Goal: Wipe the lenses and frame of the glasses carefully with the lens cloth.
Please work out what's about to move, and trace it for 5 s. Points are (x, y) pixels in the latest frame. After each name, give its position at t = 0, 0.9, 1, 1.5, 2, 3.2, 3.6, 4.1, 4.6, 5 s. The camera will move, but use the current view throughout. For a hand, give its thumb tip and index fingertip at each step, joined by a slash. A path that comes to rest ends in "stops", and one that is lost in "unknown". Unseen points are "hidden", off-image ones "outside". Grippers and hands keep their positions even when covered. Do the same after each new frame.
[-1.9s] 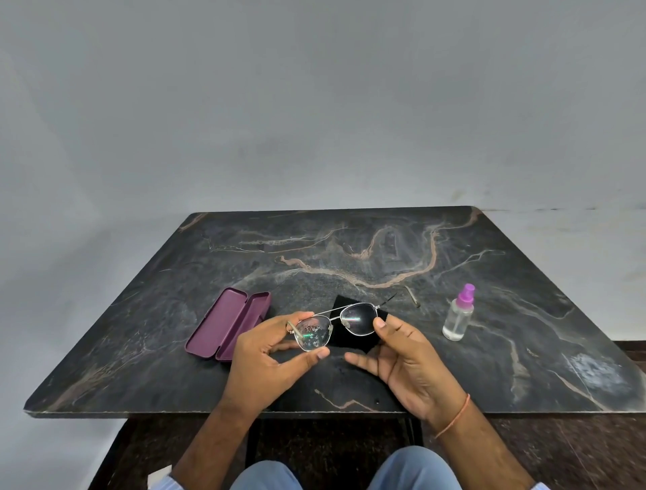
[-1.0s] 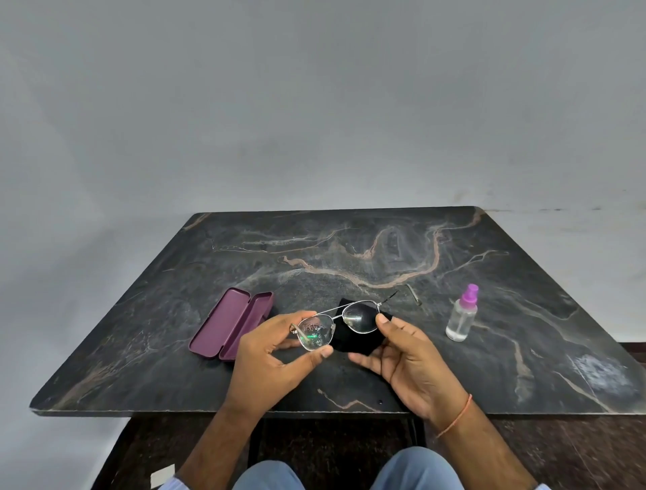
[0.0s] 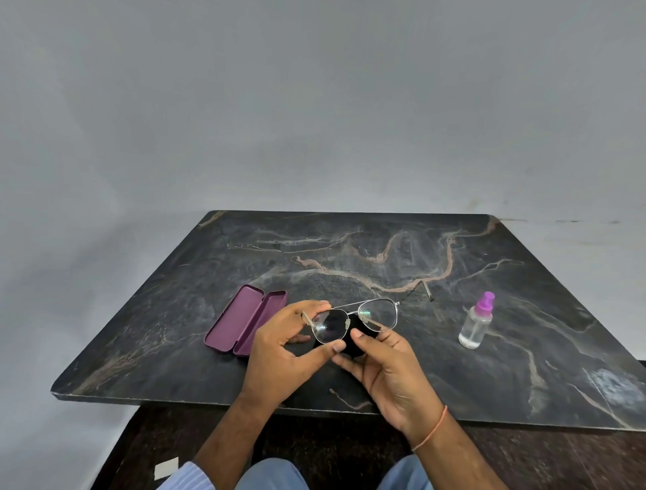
metal-framed glasses: (353, 315) (355, 316) (354, 315) (354, 314) (355, 314) (350, 311) (351, 312) (347, 310) (345, 308) (341, 310)
black lens cloth: (348, 334) (336, 341) (338, 342) (342, 342) (344, 341) (338, 337) (348, 326) (342, 328) (340, 339) (368, 326)
right hand: (349, 336)/(341, 328) (347, 331)/(334, 335) (348, 333)/(335, 335) (350, 332)/(336, 331) (349, 329)/(337, 331) (344, 334)/(333, 332) (346, 339)/(344, 317) (345, 334)/(336, 319) (344, 336)/(334, 328) (385, 307)/(367, 306)

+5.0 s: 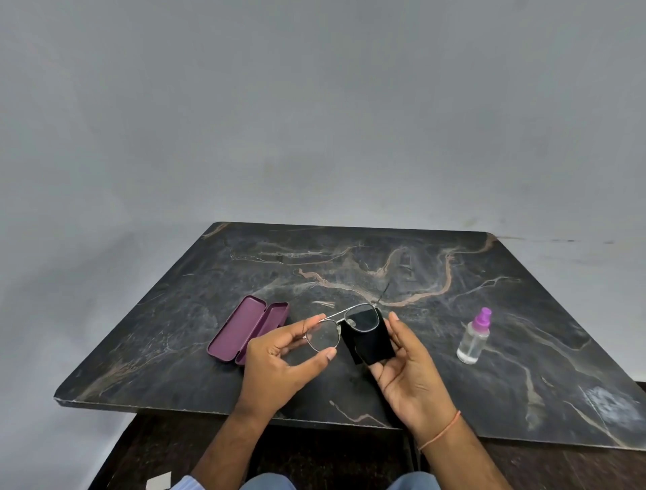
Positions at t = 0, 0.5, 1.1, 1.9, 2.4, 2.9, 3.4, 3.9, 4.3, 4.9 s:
metal-framed glasses: (341, 322) (343, 322) (325, 337) (318, 338) (320, 337) (319, 336) (319, 337) (317, 339) (315, 339) (321, 339)
black lens cloth: (367, 338) (367, 347) (358, 368) (353, 366) (347, 355) (343, 346) (345, 347) (344, 344) stops
left hand: (327, 349)/(315, 313) (330, 352)/(315, 311) (332, 353)/(321, 315) (325, 342)/(317, 331) (325, 340)/(320, 333) (323, 338)/(318, 333) (318, 342)/(314, 337) (318, 342)/(313, 339) (320, 340)/(313, 337) (323, 345)/(318, 341)
right hand: (384, 320)/(366, 319) (376, 323)/(362, 325) (358, 343)/(348, 345) (347, 345)/(346, 336) (345, 342)/(336, 331) (334, 343)/(323, 333) (340, 347)/(328, 337) (341, 353)/(330, 343) (339, 355)/(327, 346) (339, 342)/(327, 335)

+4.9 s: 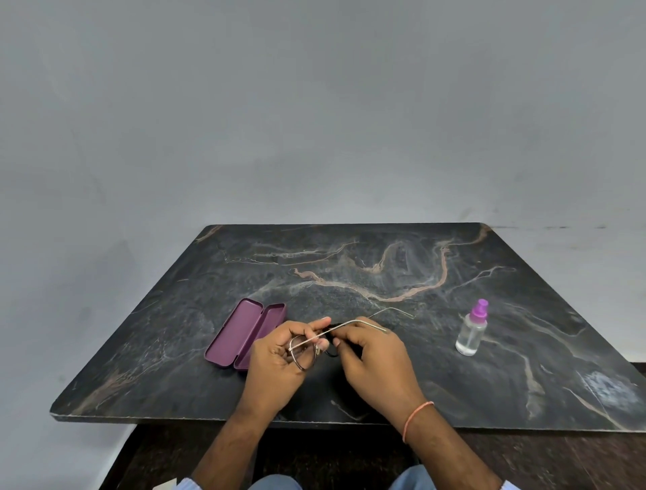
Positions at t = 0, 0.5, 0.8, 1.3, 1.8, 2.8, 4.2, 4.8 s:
metal-framed glasses: (320, 338) (317, 337) (321, 338) (315, 339) (308, 333) (306, 333) (345, 317) (345, 322)
black lens cloth: (340, 340) (338, 350) (342, 341) (337, 344) (328, 341) (333, 351) (329, 334) (322, 340)
left hand: (322, 344)/(316, 341) (320, 342)/(313, 338) (322, 346)/(317, 343) (317, 341)/(311, 339) (312, 335)/(300, 334) (315, 334)/(304, 322) (331, 352)/(318, 312) (329, 354)/(319, 315)

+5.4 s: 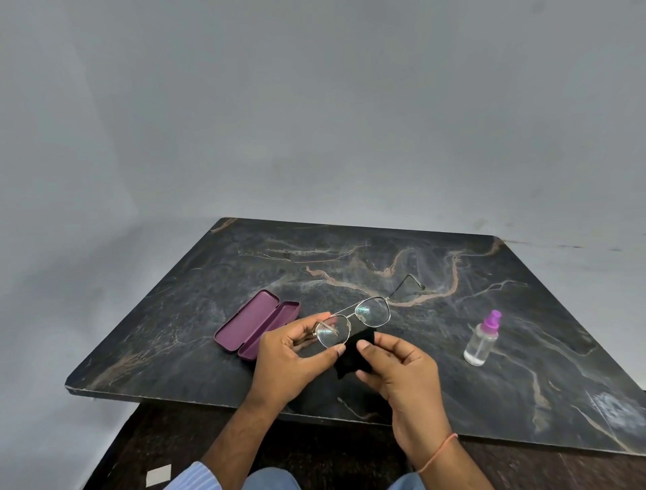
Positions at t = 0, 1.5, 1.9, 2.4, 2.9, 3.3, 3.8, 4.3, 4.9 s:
metal-framed glasses: (352, 317) (360, 333) (362, 328) (361, 329) (362, 329) (364, 330) (360, 328) (355, 325) (359, 331)
black lens cloth: (353, 354) (338, 351) (335, 353) (346, 346) (345, 347) (346, 350) (337, 351) (341, 346) (374, 368)
left hand: (339, 350)/(328, 313) (341, 363)/(343, 326) (337, 361)/(343, 327) (344, 361)/(343, 324) (346, 361)/(343, 324) (343, 363)/(343, 326) (339, 359)/(343, 325) (343, 358)/(342, 321) (333, 343)/(337, 312)
right hand: (361, 347)/(363, 338) (349, 348)/(342, 343) (345, 356)/(335, 348) (358, 347)/(351, 348) (358, 349)/(351, 350) (357, 355)/(351, 357) (349, 351)/(341, 347) (351, 343)/(342, 338) (378, 341)/(369, 336)

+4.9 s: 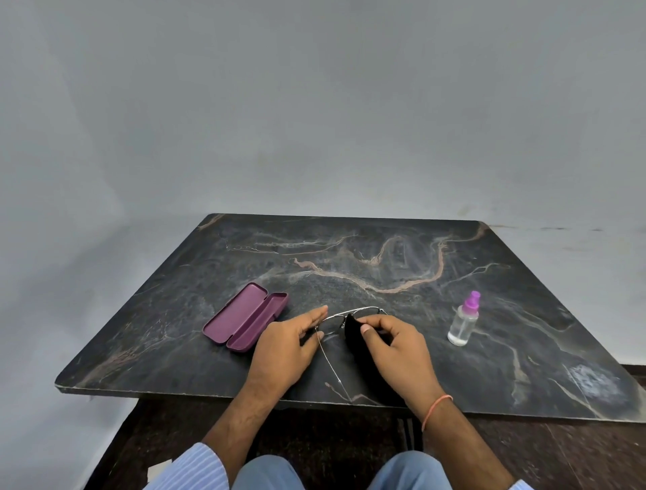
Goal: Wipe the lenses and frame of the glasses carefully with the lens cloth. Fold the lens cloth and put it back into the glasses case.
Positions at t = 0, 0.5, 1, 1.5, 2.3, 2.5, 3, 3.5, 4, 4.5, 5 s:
black lens cloth: (361, 354) (372, 337) (335, 356) (279, 361) (257, 372) (242, 378) (238, 320) (247, 316) (245, 317) (240, 315) (245, 318)
left hand: (322, 332)/(324, 301) (305, 332)/(321, 296) (332, 365)/(331, 316) (286, 359)/(292, 338) (255, 366)/(264, 359) (248, 372)/(248, 355) (230, 327)/(229, 324) (240, 329)/(233, 331) (230, 329)/(231, 318) (218, 326)/(223, 317) (223, 329)/(225, 322)
right hand: (364, 327)/(355, 322) (380, 325)/(372, 315) (341, 333)/(336, 313) (302, 369)/(290, 326) (306, 348)/(292, 333) (289, 362)/(279, 343) (276, 298)/(269, 285) (279, 298)/(272, 288) (280, 312)/(272, 295) (263, 308)/(255, 291) (271, 309)/(261, 303)

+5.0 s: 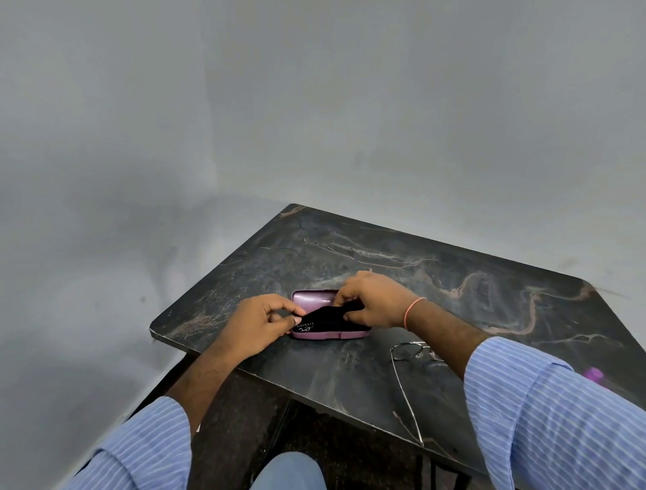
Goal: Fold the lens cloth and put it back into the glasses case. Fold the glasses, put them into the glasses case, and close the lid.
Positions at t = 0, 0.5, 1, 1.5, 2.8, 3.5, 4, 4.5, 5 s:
metal-framed glasses: (422, 351) (422, 351) (422, 351) (422, 351) (449, 361) (443, 359) (435, 360) (430, 357) (410, 360)
left hand: (297, 321)/(301, 316) (285, 318)/(303, 321) (277, 319)/(300, 314) (383, 374)/(393, 358) (415, 357)/(405, 353) (421, 354)/(414, 347) (414, 375)/(417, 346) (410, 365)/(413, 340) (401, 327)/(405, 340)
right hand: (347, 316)/(337, 307) (370, 320)/(352, 322) (409, 313)/(379, 315) (503, 363)/(468, 350) (493, 399)/(481, 399) (452, 372)/(454, 365) (443, 361)/(438, 338) (439, 362)/(442, 352) (427, 357)/(415, 333)

